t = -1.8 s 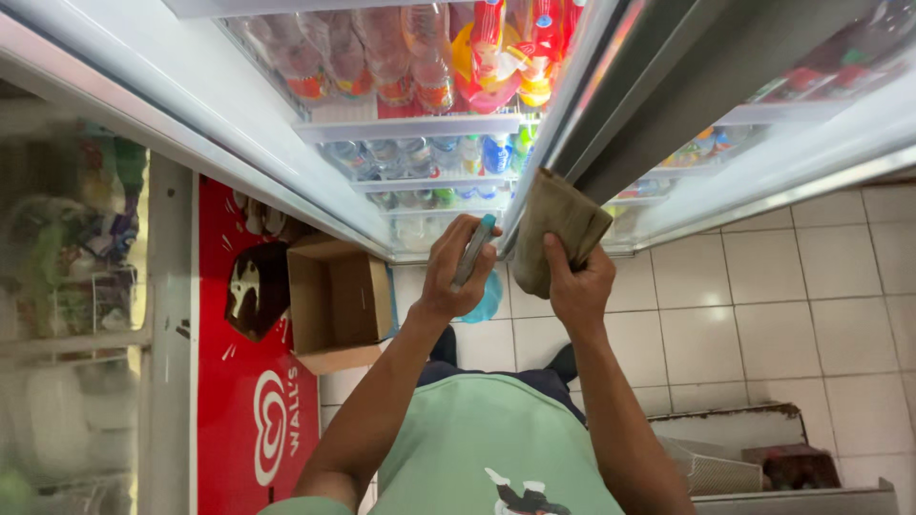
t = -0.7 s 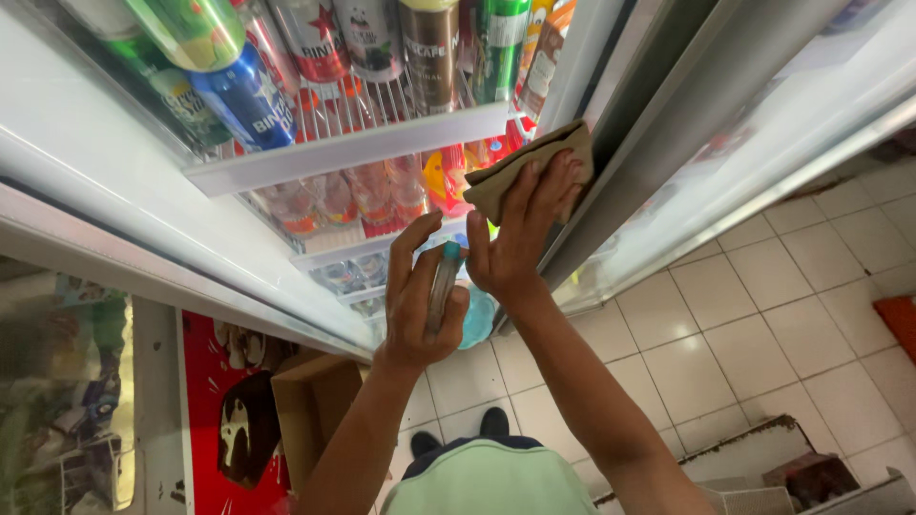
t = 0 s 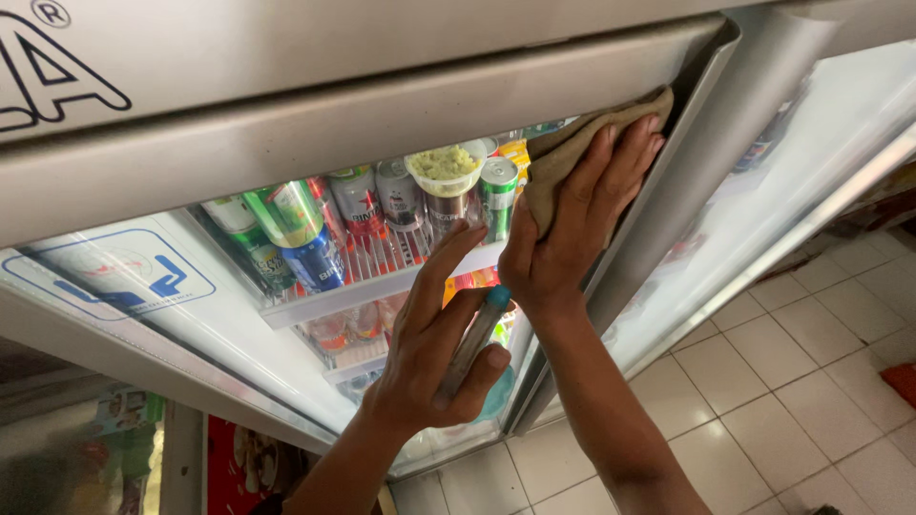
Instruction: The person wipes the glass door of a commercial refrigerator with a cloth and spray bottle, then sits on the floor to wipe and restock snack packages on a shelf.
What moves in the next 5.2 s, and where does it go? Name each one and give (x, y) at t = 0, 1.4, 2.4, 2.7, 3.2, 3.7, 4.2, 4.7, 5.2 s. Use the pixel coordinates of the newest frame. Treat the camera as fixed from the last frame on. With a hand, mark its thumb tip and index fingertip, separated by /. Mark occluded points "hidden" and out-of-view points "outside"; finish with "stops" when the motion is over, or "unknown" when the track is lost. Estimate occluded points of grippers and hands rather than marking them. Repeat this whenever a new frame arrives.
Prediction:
olive-brown cloth: (572, 154) (176, 243) (557, 162) (466, 199) (263, 242) (264, 256) (387, 248) (552, 223) (460, 240)
blue spray bottle: (484, 365) (199, 465) (514, 368) (419, 409) (247, 482) (243, 475) (349, 422) (491, 386) (399, 422)
left hand: (506, 345)/(494, 298) (106, 485)/(189, 399) (524, 359)/(529, 318) (413, 400)/(430, 354) (186, 491)/(246, 409) (206, 464)/(249, 397) (340, 419)/(351, 364) (502, 378)/(500, 332) (380, 423)/(403, 371)
right hand: (527, 195)/(604, 137) (145, 398)/(29, 302) (504, 236)/(565, 161) (392, 298)/(412, 218) (184, 349)/(120, 275) (209, 350)/(135, 294) (323, 317)/(281, 272) (502, 260)/(574, 201) (386, 319)/(427, 234)

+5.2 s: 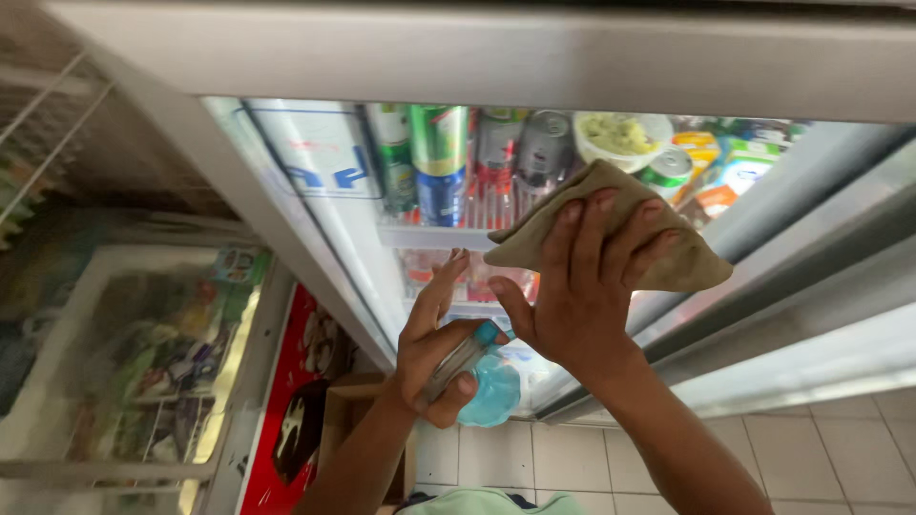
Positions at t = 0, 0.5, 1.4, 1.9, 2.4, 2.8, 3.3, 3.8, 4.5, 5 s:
olive-brown cloth: (608, 222) (431, 210) (484, 241) (470, 231) (684, 278) (708, 246) (431, 225) (449, 262) (517, 262) (665, 295)
blue spray bottle: (482, 381) (352, 382) (339, 389) (398, 380) (522, 388) (539, 390) (394, 387) (362, 393) (451, 396) (549, 403)
left hand: (469, 376)/(497, 333) (318, 369)/(358, 324) (322, 359)/(358, 324) (394, 369)/(405, 319) (534, 384)/(548, 340) (540, 382)/(558, 343) (349, 388)/(390, 337) (331, 377)/(368, 335) (444, 386)/(464, 350) (553, 396)/(567, 363)
right hand: (497, 276)/(574, 204) (343, 289)/(329, 224) (396, 301)/(392, 233) (384, 304)/(374, 234) (590, 303)/(678, 274) (623, 276)/(738, 242) (361, 302)/(373, 221) (387, 310)/(387, 250) (456, 305)/(465, 259) (634, 310)/(680, 287)

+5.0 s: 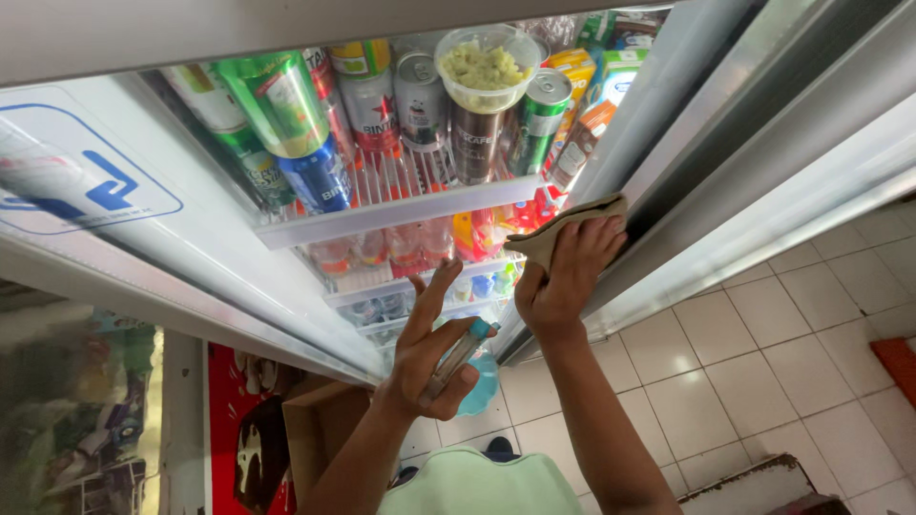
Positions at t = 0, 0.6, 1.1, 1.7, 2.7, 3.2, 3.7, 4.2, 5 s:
olive-brown cloth: (565, 229) (390, 246) (332, 279) (336, 293) (569, 233) (588, 262) (336, 265) (367, 289) (391, 289)
blue spray bottle: (472, 372) (355, 408) (300, 424) (284, 429) (456, 369) (482, 370) (307, 400) (272, 419) (288, 433)
left hand: (473, 366)/(484, 325) (329, 407)/(357, 354) (264, 413)/(290, 365) (252, 411)/(279, 364) (470, 355)/(468, 317) (507, 322)/(502, 311) (284, 391)/(286, 347) (224, 406)/(235, 347) (250, 418)/(290, 371)
right hand: (542, 251)/(577, 218) (370, 278)/(347, 248) (303, 321)/(245, 309) (316, 325)/(259, 317) (554, 264)/(585, 223) (558, 287)/(597, 234) (301, 322)/(309, 268) (331, 342)/(323, 295) (356, 332)/(349, 292)

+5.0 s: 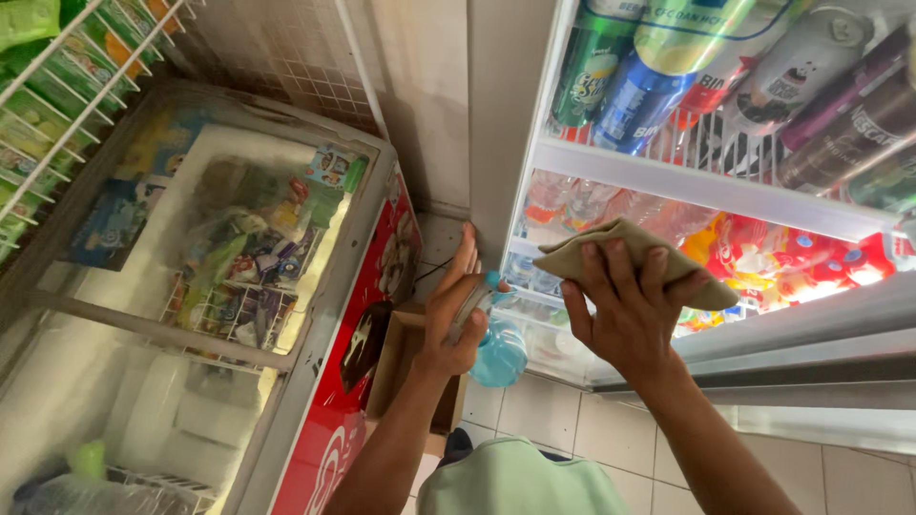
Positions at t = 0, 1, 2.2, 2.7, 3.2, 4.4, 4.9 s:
olive-brown cloth: (633, 257) (862, 317) (576, 231) (585, 267) (587, 289) (868, 412) (698, 308)
blue spray bottle: (491, 343) (679, 398) (532, 363) (486, 345) (490, 350) (654, 405) (558, 366)
left hand: (478, 310)/(504, 287) (692, 388)/(694, 356) (514, 353)/(529, 313) (475, 320)/(499, 301) (474, 326)/(500, 308) (713, 383)/(705, 378) (570, 338)/(573, 326)
right hand: (566, 283)/(587, 239) (768, 315)/(884, 323) (553, 265)/(541, 234) (576, 289)/(581, 261) (576, 307)/(557, 283) (851, 432)/(899, 414) (631, 313)/(727, 322)

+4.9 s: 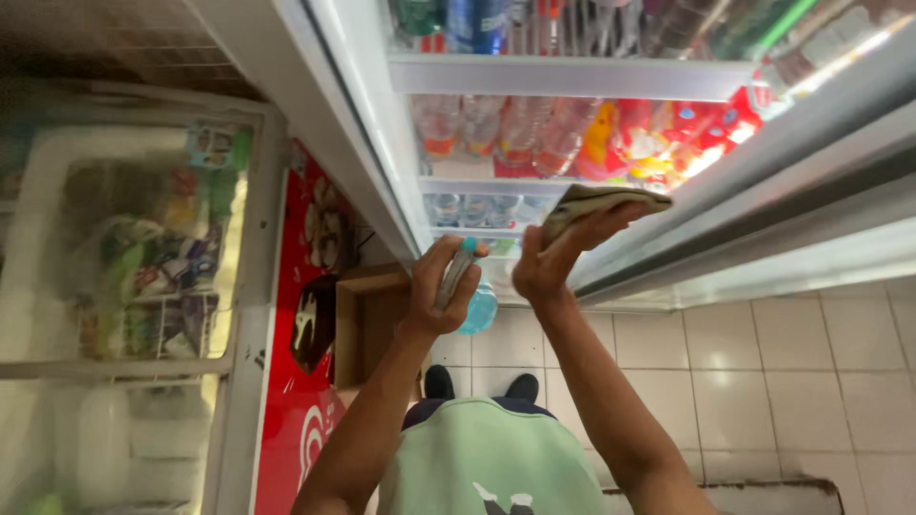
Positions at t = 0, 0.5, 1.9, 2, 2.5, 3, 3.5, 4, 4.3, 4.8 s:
olive-brown cloth: (594, 203) (468, 219) (453, 217) (487, 224) (648, 241) (586, 232) (449, 243) (462, 232) (482, 244) (608, 257)
blue spray bottle: (469, 295) (398, 297) (432, 304) (458, 305) (554, 299) (501, 305) (404, 307) (404, 307) (433, 307) (496, 312)
left hand: (474, 264)/(476, 252) (378, 269)/(390, 249) (413, 290)/(420, 266) (447, 289)/(455, 272) (561, 286)/(561, 271) (499, 290)/(500, 274) (384, 289)/(398, 274) (394, 285)/(399, 257) (434, 292)/(437, 270) (503, 295)/(508, 273)
right hand: (534, 224)/(620, 210) (437, 259)/(425, 225) (447, 242)/(418, 224) (475, 240)/(454, 223) (608, 245)/(673, 241) (515, 267)/(584, 232) (410, 284)/(409, 247) (416, 277)/(436, 233) (450, 274)/(458, 243) (593, 254)/(639, 259)

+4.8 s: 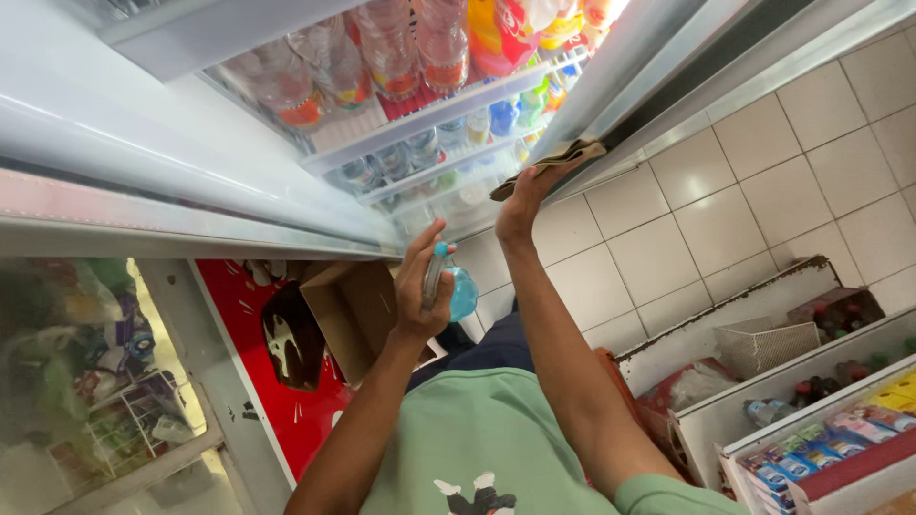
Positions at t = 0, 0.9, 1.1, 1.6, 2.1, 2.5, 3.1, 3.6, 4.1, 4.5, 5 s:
olive-brown cloth: (551, 162) (386, 229) (438, 210) (551, 161) (432, 211) (399, 236) (538, 175) (470, 199) (410, 231) (531, 188) (512, 203)
blue spray bottle: (451, 288) (366, 324) (393, 310) (439, 285) (389, 308) (375, 327) (469, 276) (429, 292) (392, 317) (454, 294) (462, 285)
left hand: (450, 267)/(447, 236) (342, 305)/(326, 276) (386, 288)/(365, 256) (439, 263)/(435, 244) (373, 290)/(360, 261) (357, 311)/(343, 282) (464, 254)/(457, 229) (421, 274)/(409, 246) (381, 294)/(373, 272) (457, 267)/(454, 250) (467, 256)/(467, 245)
right hand: (534, 167)/(586, 149) (361, 300)/(346, 254) (415, 261)/(403, 229) (505, 193)/(551, 161) (392, 273)/(416, 214) (388, 277)/(366, 253) (515, 202)/(516, 190) (433, 252)/(457, 202) (418, 257)/(387, 246) (511, 221)/(496, 200) (498, 206)/(526, 192)

